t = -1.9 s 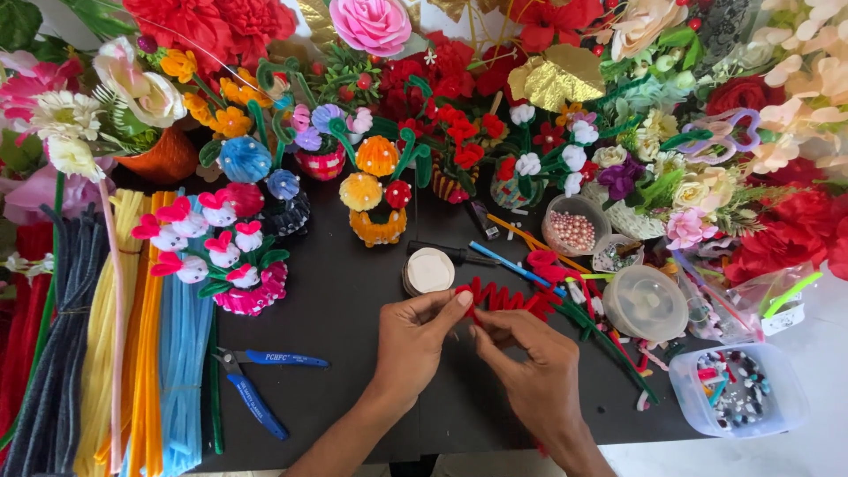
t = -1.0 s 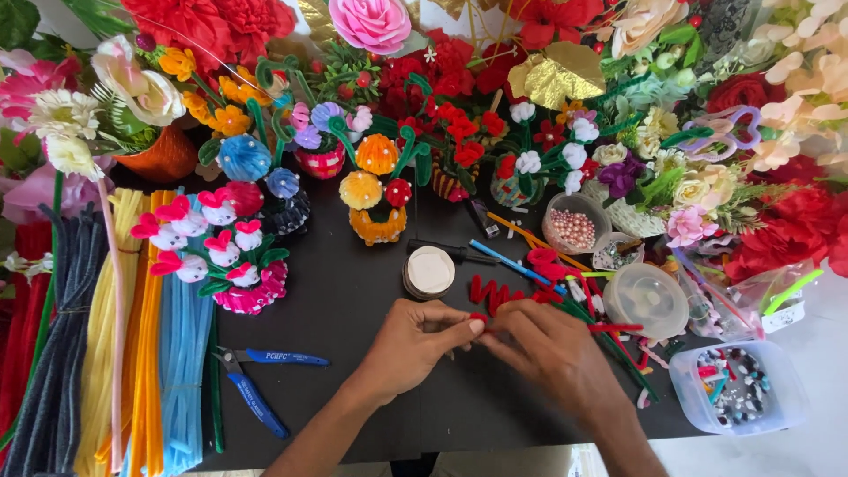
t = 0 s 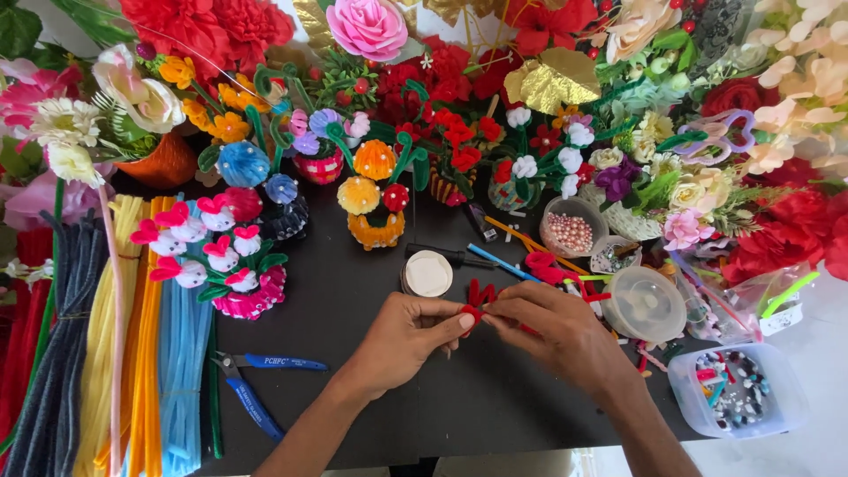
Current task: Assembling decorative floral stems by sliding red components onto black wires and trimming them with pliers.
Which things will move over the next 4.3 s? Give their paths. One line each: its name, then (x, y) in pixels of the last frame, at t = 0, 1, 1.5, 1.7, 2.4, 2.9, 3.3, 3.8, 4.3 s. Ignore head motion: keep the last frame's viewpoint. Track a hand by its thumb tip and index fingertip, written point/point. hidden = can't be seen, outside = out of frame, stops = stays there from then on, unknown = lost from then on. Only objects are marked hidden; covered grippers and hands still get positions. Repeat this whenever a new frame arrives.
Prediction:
red zigzag pipe cleaner: (473, 315) (466, 291) (464, 282) (464, 283) (460, 288) (467, 301) (472, 329) (455, 318) (454, 314)
thin wooden stick: (448, 354) (452, 332) (458, 323) (456, 323) (448, 330) (442, 342) (436, 350) (429, 360) (429, 358)
left hand: (473, 319)/(481, 322) (464, 297)/(474, 292) (465, 288)/(473, 278) (465, 291)/(469, 276) (464, 291)/(470, 306) (470, 305)/(480, 300) (478, 339)/(481, 356) (461, 327)/(470, 336) (457, 322)/(467, 334)
right hand: (491, 326)/(487, 312) (480, 305)/(481, 285) (476, 309)/(475, 282) (472, 315)/(471, 292) (471, 322)/(469, 309) (473, 336)/(472, 322) (475, 352)/(496, 323) (477, 335)/(475, 320) (475, 330)/(470, 313)

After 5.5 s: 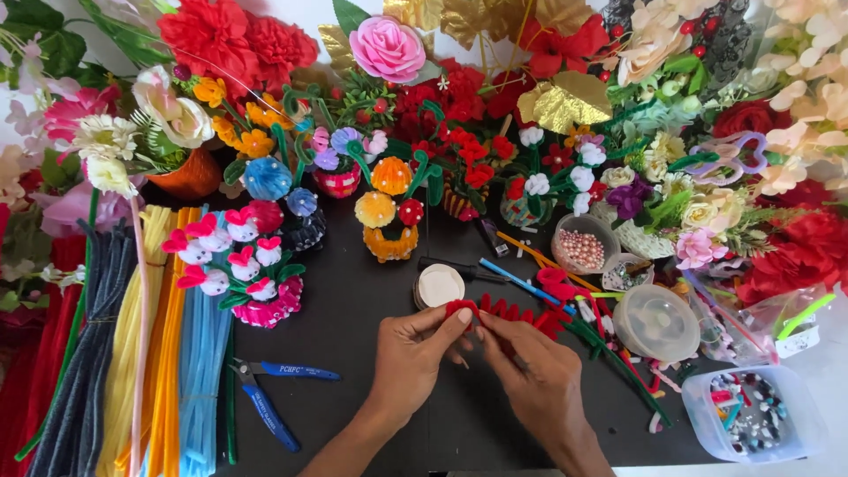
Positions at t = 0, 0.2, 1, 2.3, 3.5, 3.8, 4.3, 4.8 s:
red zigzag pipe cleaner: (462, 309) (461, 308) (453, 308) (461, 359) (452, 337) (452, 332) stops
thin wooden stick: hidden hidden hidden (445, 402) (453, 384) (458, 380) (467, 364) (472, 372)
left hand: (468, 315)/(479, 312) (467, 315)/(477, 320) (461, 314)/(468, 323) (475, 370)/(477, 385) (470, 349)/(471, 361) (471, 340)/(465, 365) (468, 327)/(475, 334) (473, 334)/(479, 346)
right hand: (483, 339)/(485, 316) (478, 343)/(479, 315) (472, 347)/(475, 327) (480, 384)/(484, 359) (483, 353)/(480, 334) (486, 345)/(486, 334) (488, 345)/(479, 326) (482, 357)/(476, 334)

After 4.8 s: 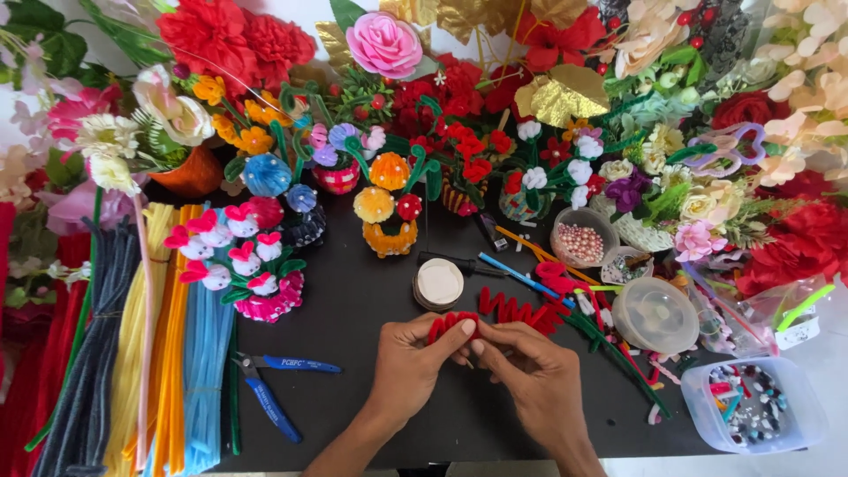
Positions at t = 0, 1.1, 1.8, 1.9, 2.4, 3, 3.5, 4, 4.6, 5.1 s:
red zigzag pipe cleaner: (450, 321) (476, 326) stops
small bunch of black pipe cleaners: hidden hidden hidden hidden hidden hidden (118, 440) (113, 445) outside (403, 374)
left hand: (470, 325)/(476, 338) outside outside outside outside outside outside/(9, 454) (116, 393)/(113, 369) (124, 348)/(107, 324) (147, 425)/(149, 414)

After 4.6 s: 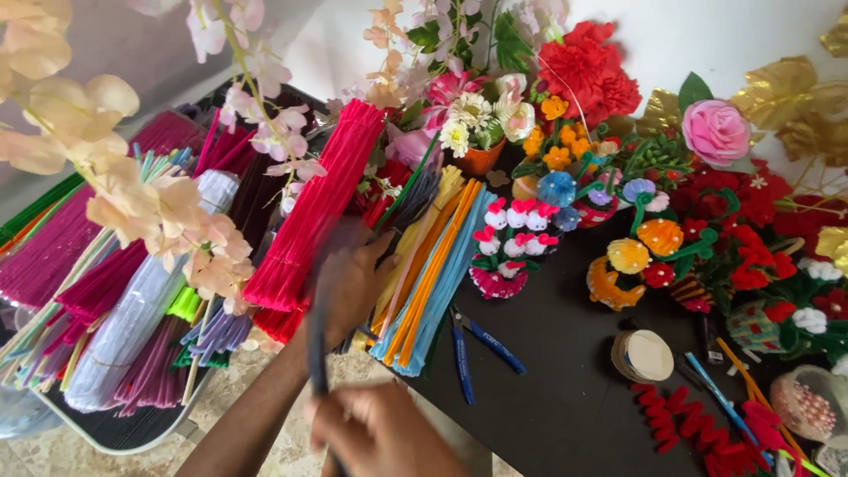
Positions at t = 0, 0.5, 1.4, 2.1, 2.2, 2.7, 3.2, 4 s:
small bunch of black pipe cleaners: (318, 351) (585, 407) (614, 384) (590, 391) (593, 392) (603, 396) (621, 410) (799, 429)
single black pipe cleaner: hidden hidden hidden hidden hidden (578, 402) (658, 446) (689, 444)
left hand: (400, 258)/(395, 234) (412, 322)/(408, 315) (579, 421)/(586, 396) (571, 412)/(574, 393) (578, 415)/(575, 391) (564, 410)/(566, 390) (571, 407)/(571, 385) (695, 457)/outside
right hand: (309, 404)/(321, 449) outside (580, 448)/(591, 446) (579, 455)/(582, 446) (580, 454)/(585, 445) (577, 418)/(580, 427) (661, 469)/(661, 472) (710, 470)/(732, 435)

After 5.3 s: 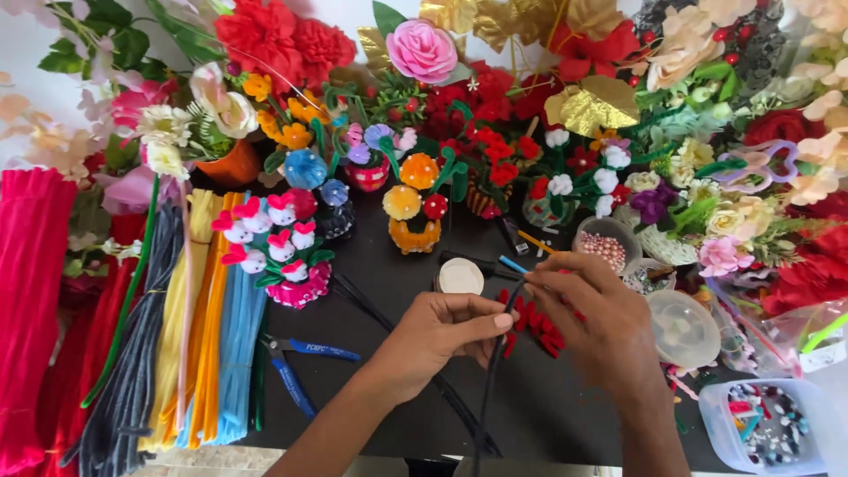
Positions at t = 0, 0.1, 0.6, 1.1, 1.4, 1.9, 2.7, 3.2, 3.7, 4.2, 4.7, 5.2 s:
single black pipe cleaner: (493, 364) (498, 353) (493, 365) (498, 378) (512, 396) (532, 397) (524, 391) (508, 387) (508, 355) (497, 356) (518, 344) (513, 317)
thin wooden stick: hidden hidden hidden hidden hidden hidden hidden hidden hidden hidden (488, 404) (502, 363)
left hand: (507, 319)/(514, 320) (507, 315)/(513, 317) (504, 336)/(507, 341) (501, 343)/(504, 346) (481, 315)/(480, 305) (474, 312)/(450, 254) (486, 310)/(470, 288) (509, 346)/(515, 354) (490, 368)/(497, 372) (483, 356)/(491, 369) (508, 350)/(519, 361) (504, 317)/(518, 333)
right hand: (537, 291)/(533, 277) (529, 294)/(527, 276) (528, 326)/(523, 282) (497, 329)/(488, 332) (519, 332)/(516, 349) (517, 361)/(519, 360) (520, 359)/(517, 367) (512, 373)/(522, 360) (526, 350)/(523, 351) (535, 363)/(530, 328) (527, 357)/(527, 324) (532, 323)/(523, 310)

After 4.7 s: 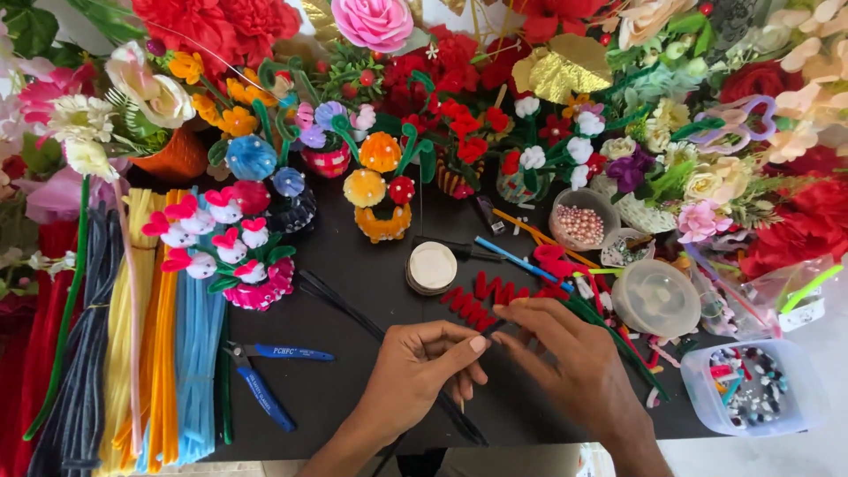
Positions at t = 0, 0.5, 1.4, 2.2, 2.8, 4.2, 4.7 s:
single black pipe cleaner: (492, 331) (485, 303) (532, 250) (568, 299) (593, 319) (588, 347) (519, 326)
thin wooden stick: (462, 397) (476, 353) hidden hidden hidden (446, 352) (448, 344)
left hand: (481, 340)/(494, 349) (475, 304)/(491, 319) (490, 304)/(502, 293) (481, 314)/(489, 316) (480, 312)/(488, 312) (475, 315)/(481, 315) (468, 302)/(474, 302)
right hand: (502, 344)/(500, 309) (505, 308)/(495, 295) (513, 309)/(495, 284) (506, 325)/(499, 308) (499, 318)/(499, 302) stops

